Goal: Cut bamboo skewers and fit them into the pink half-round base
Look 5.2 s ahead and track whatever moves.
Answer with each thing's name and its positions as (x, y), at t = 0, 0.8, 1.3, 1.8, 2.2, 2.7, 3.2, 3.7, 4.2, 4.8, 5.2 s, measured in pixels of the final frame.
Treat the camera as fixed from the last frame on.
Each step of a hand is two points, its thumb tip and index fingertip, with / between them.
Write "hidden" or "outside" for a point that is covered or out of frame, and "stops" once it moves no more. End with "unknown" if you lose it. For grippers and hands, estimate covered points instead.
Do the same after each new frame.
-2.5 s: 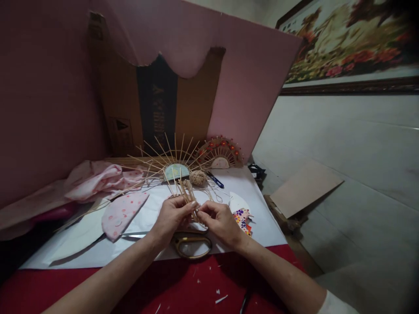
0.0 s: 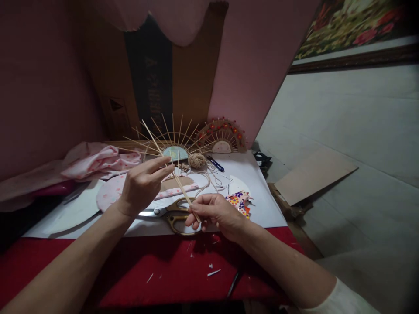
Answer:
gold-handled scissors: (168, 214) (168, 214) (168, 214) (168, 214) (168, 214) (169, 214) (209, 202) (218, 187) (212, 202) (204, 199) (203, 195)
short bamboo stick: (190, 204) (189, 203) (189, 201) (190, 191) (189, 184) (167, 180) (142, 180) (163, 190) (161, 180) (162, 184) (169, 189)
bunch of bamboo skewers: (170, 167) (168, 167) (168, 166) (173, 158) (175, 147) (152, 133) (152, 148) (174, 158) (176, 156) (178, 162) (191, 167)
left hand: (163, 170)/(174, 170) (164, 170)/(174, 170) (164, 170)/(175, 169) (163, 164)/(165, 153) (193, 181)/(197, 183) (171, 165)/(172, 171) (158, 163)/(155, 169) (177, 180)/(169, 183) (173, 175)/(169, 182) (177, 178)/(175, 186) (180, 183)/(178, 194)
right hand: (190, 205)/(192, 212) (190, 204)/(191, 214) (190, 205)/(191, 214) (191, 198)/(194, 207) (191, 196)/(192, 204) (196, 216)/(189, 212) (222, 220)/(206, 195) (203, 190)/(212, 188) (207, 202)/(206, 209) (196, 198)/(198, 208) (195, 192)/(200, 205)

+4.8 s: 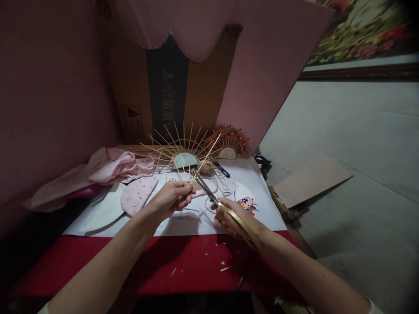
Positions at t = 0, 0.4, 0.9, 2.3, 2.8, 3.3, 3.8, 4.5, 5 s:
gold-handled scissors: (223, 208) (221, 205) (217, 203) (211, 206) (206, 207) (202, 206) (203, 201) (197, 232) (193, 227)
short bamboo stick: (183, 192) (189, 196) (188, 192) (180, 192) (176, 191) (174, 187) (174, 187) (140, 162) (133, 162)
bunch of bamboo skewers: (197, 173) (208, 177) (208, 176) (204, 176) (198, 175) (196, 174) (175, 186) (141, 160) (134, 160)
left hand: (197, 187)/(194, 194) (199, 192)/(197, 201) (197, 190)/(194, 200) (188, 191)/(185, 201) (185, 190)/(180, 199) (183, 187)/(177, 198) (181, 187)/(177, 197) (148, 158)/(147, 163) (140, 159)/(142, 161)
right hand: (214, 206)/(214, 213) (215, 201)/(216, 211) (209, 203)/(209, 208) (202, 203)/(205, 209) (195, 207)/(199, 210) (189, 209)/(199, 210) (193, 205)/(201, 211) (200, 241)/(200, 223) (190, 167)/(188, 171)

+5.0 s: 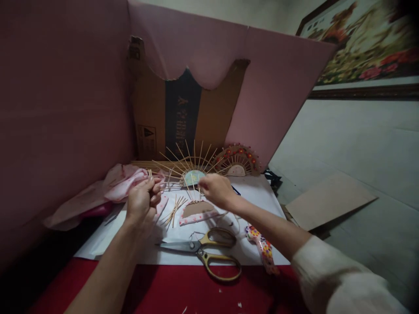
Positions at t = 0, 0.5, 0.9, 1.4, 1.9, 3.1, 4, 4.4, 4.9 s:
short bamboo stick: (150, 181) (150, 184) (168, 194) (199, 221) (197, 220) (198, 207) (194, 209) (192, 212) (157, 182)
bunch of bamboo skewers: (151, 180) (150, 182) (168, 194) (199, 221) (197, 220) (198, 205) (193, 206) (191, 209) (157, 181)
bamboo skewer offcuts: hidden hidden (190, 160) (195, 201) (195, 206) (197, 194) (190, 197) (188, 189) (153, 169)
left hand: (156, 179)/(158, 180) (155, 180)/(158, 182) (169, 185)/(172, 184) (200, 203)/(202, 202) (197, 202)/(200, 199) (206, 200)/(204, 209) (195, 196)/(198, 207) (191, 191)/(193, 199) (164, 177)/(166, 184)
right hand: (203, 187)/(200, 190) (189, 157)/(186, 158) (205, 174)/(204, 180) (203, 226)/(208, 236) (200, 224)/(205, 240) (200, 238)/(204, 252) (201, 230)/(200, 240) (197, 231)/(196, 237) (221, 262)/(218, 252)

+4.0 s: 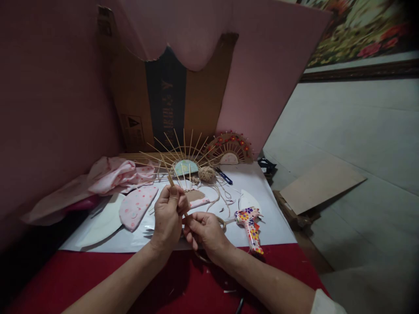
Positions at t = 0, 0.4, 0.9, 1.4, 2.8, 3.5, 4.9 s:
gold-handled scissors: (195, 242) (195, 242) (192, 234) (241, 208) (212, 211) (212, 216) (207, 216)
short bamboo stick: (178, 197) (176, 201) (135, 172) (161, 184) (174, 201) (176, 202) (175, 197)
bunch of bamboo skewers: (177, 194) (175, 198) (134, 170) (162, 182) (175, 200) (178, 201) (176, 196)
bamboo skewer offcuts: (174, 186) (171, 178) (129, 158) (167, 169) (187, 192) (188, 194) (185, 189)
left hand: (178, 184)/(181, 195) (174, 179)/(175, 187) (143, 166)/(144, 173) (169, 179)/(168, 188) (186, 193)/(181, 209) (190, 196)/(185, 212) (186, 190)/(180, 205)
right hand: (186, 217)/(186, 228) (181, 219)/(182, 225) (208, 246)/(205, 238) (242, 227)/(229, 209) (200, 217)/(201, 214) (200, 219)/(202, 216) (193, 222)/(200, 218)

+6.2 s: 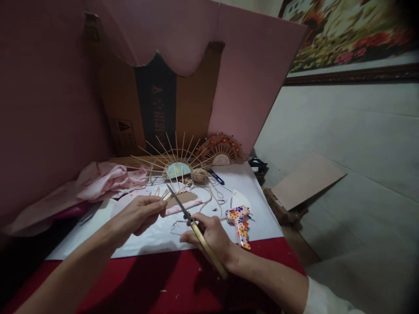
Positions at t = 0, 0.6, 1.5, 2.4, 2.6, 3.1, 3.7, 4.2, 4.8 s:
gold-handled scissors: (194, 227) (198, 224) (204, 229) (173, 244) stops
short bamboo stick: (157, 205) (153, 198) (155, 205) (181, 201) (185, 204) (187, 206) (189, 210) (194, 206) (194, 211)
bunch of bamboo skewers: (158, 203) (154, 197) (155, 203) (179, 198) (183, 201) (185, 203) (187, 207) (159, 200) (155, 212)
left hand: (170, 196)/(162, 213) (166, 198)/(159, 215) (162, 192)/(163, 201) (183, 191)/(186, 195) (187, 194)/(192, 198) (192, 198)/(196, 203) (193, 200)/(197, 204) (158, 190)/(156, 196) (147, 185)/(145, 191)
right hand: (178, 235)/(187, 230) (179, 238)/(186, 229) (204, 242)/(205, 227) (181, 216)/(182, 224) (185, 215)/(187, 225) (189, 212)/(190, 223) (191, 214)/(192, 230) (196, 213)/(193, 222) (194, 214)/(193, 223)

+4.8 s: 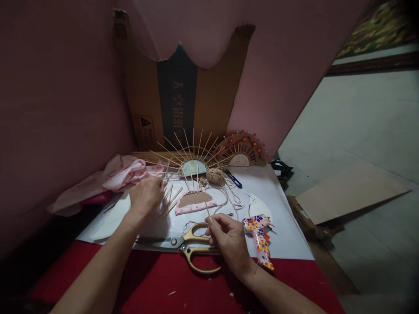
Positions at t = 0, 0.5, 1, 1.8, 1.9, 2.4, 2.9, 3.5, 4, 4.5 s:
short bamboo stick: (208, 215) (198, 208) (198, 210) (198, 213) (201, 209) (202, 209) (202, 210) (209, 200) (206, 213) (217, 202)
long bamboo skewers: hidden hidden hidden (120, 105) (136, 108) (149, 187) (153, 175) (194, 175) (196, 187) (200, 197)
single long bamboo skewer: hidden hidden hidden (119, 103) (135, 107) (150, 188) (157, 186) (158, 194) stops
right hand: (208, 218)/(207, 227) (204, 226)/(201, 232) unknown

